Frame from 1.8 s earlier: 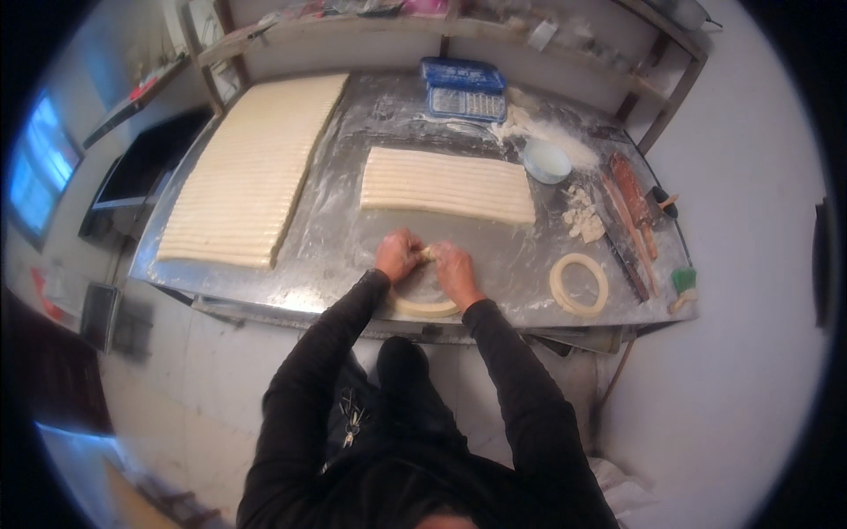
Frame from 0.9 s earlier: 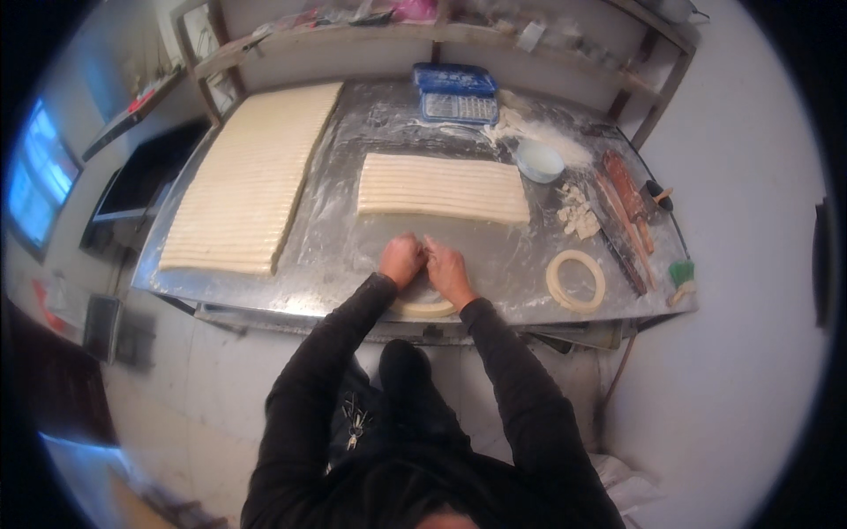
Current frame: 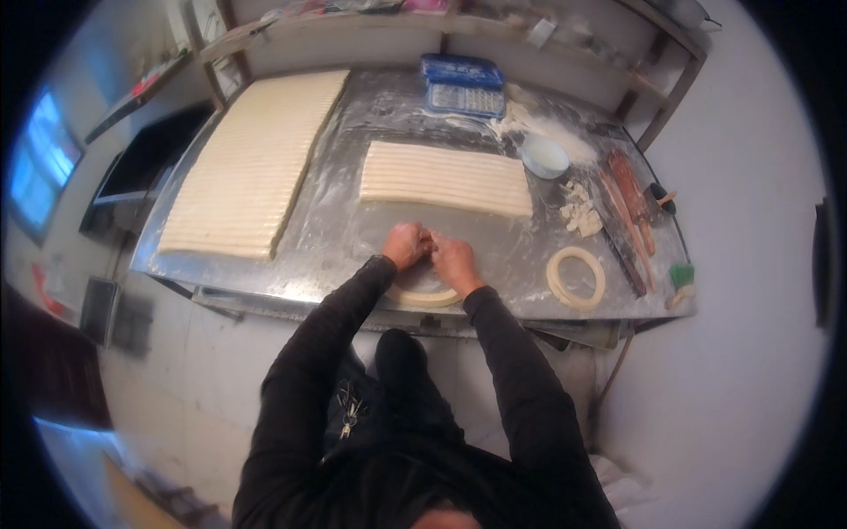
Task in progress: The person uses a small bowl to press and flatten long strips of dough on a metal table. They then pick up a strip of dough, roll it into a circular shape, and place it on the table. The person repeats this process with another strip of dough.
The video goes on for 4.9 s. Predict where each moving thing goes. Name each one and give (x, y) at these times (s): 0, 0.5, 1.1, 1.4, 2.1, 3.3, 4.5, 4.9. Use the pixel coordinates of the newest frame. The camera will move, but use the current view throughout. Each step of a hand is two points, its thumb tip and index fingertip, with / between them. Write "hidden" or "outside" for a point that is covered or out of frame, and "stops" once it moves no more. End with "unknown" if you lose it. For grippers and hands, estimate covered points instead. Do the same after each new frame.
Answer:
left hand: (432, 244)/(428, 240) (429, 248)/(425, 246) (421, 246)/(414, 248) (417, 245)/(412, 247) (422, 246)/(421, 241) (430, 247)/(429, 242) (425, 251)/(422, 245) (400, 254)/(392, 248)
right hand: (433, 254)/(428, 233) (434, 263)/(433, 239) (427, 269)/(430, 242) (426, 268)/(427, 243) (433, 253)/(435, 232) (437, 259)/(434, 235) (441, 260)/(443, 235) (453, 257)/(448, 248)

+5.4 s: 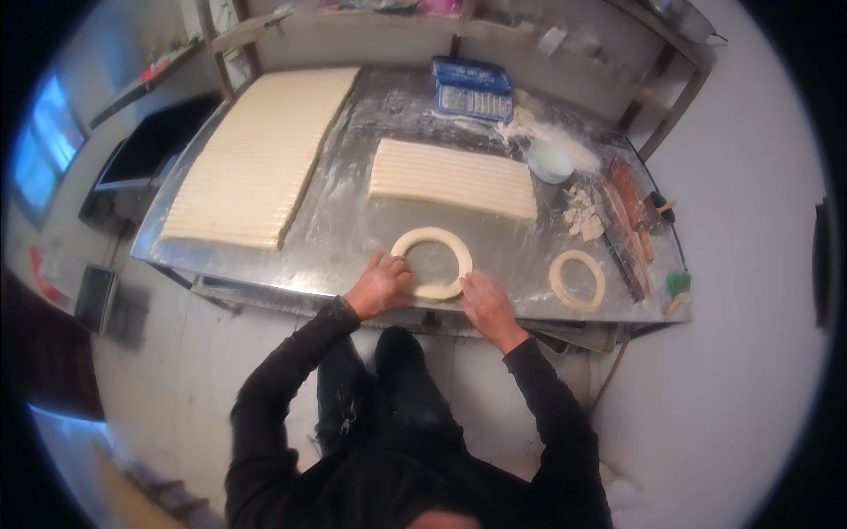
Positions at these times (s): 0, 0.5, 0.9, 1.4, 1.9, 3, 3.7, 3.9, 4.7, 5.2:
dough ring: (431, 263) (427, 264) (429, 264) (434, 263) (408, 259) (378, 247) stops
left hand: (405, 294)/(410, 276) (418, 300)/(424, 288) (416, 297)/(419, 284) (406, 255)/(395, 247) (377, 233)/(384, 231) (375, 279)/(375, 270) (379, 282)/(380, 275) (377, 281)/(379, 274) (351, 272)/(355, 259) (350, 247)/(347, 237)
right hand: (465, 297)/(464, 275) (434, 301)/(433, 284) (432, 300)/(432, 277) (453, 256)/(462, 250) (443, 235)/(439, 230) (390, 282)/(393, 269) (391, 279)/(387, 273) (389, 279)/(387, 270) (369, 285)/(364, 266) (378, 276)/(378, 254)

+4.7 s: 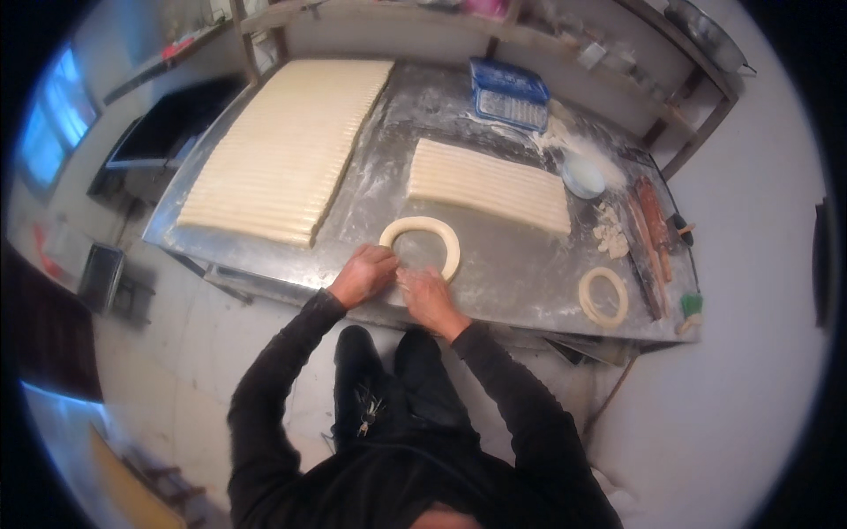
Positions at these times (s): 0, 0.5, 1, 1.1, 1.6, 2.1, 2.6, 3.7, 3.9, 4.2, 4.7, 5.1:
left hand: (387, 276)/(392, 262) (384, 249)/(382, 238) (383, 245)/(374, 236) (375, 241)/(365, 234) (363, 249)/(352, 232) (379, 275)/(366, 259) (340, 307)/(327, 295) (238, 306)/(232, 305) (196, 357)/(192, 360) (139, 391)/(138, 396) (102, 359)/(103, 367) (96, 370)/(98, 378)
right hand: (402, 290)/(398, 269) (413, 281)/(414, 258) (439, 252)/(453, 242) (432, 249)/(447, 238) (541, 360)/(540, 354) (556, 334)/(548, 328) (552, 324)/(538, 321) (337, 352)/(339, 356) (279, 341)/(284, 348) (188, 332)/(194, 335) (139, 292)/(145, 299) (113, 269)/(117, 275)

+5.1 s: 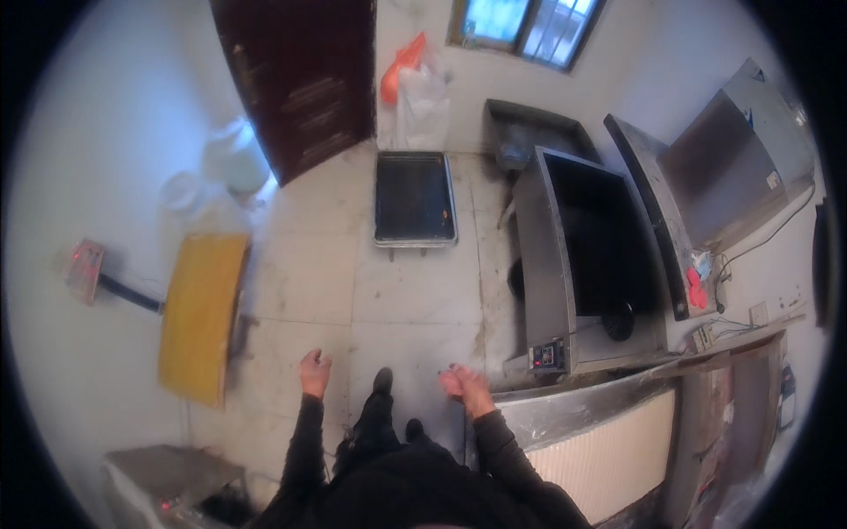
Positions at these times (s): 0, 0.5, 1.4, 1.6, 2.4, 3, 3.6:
black baking tray: (414, 197) (414, 197) (413, 192) (415, 197) (419, 176) (422, 185) (399, 181)
left hand: (330, 358)/(321, 351) (365, 270)/(358, 268) (380, 251)/(374, 251) (378, 246)/(369, 240) (365, 221)/(364, 225) (374, 232)/(372, 237) (357, 235)/(352, 243)
right hand: (456, 371)/(450, 370) (459, 320)/(454, 324) (455, 254)/(464, 256) (453, 260)/(456, 261) (466, 225)/(467, 233) (476, 221)/(486, 223) (463, 216)/(466, 221)

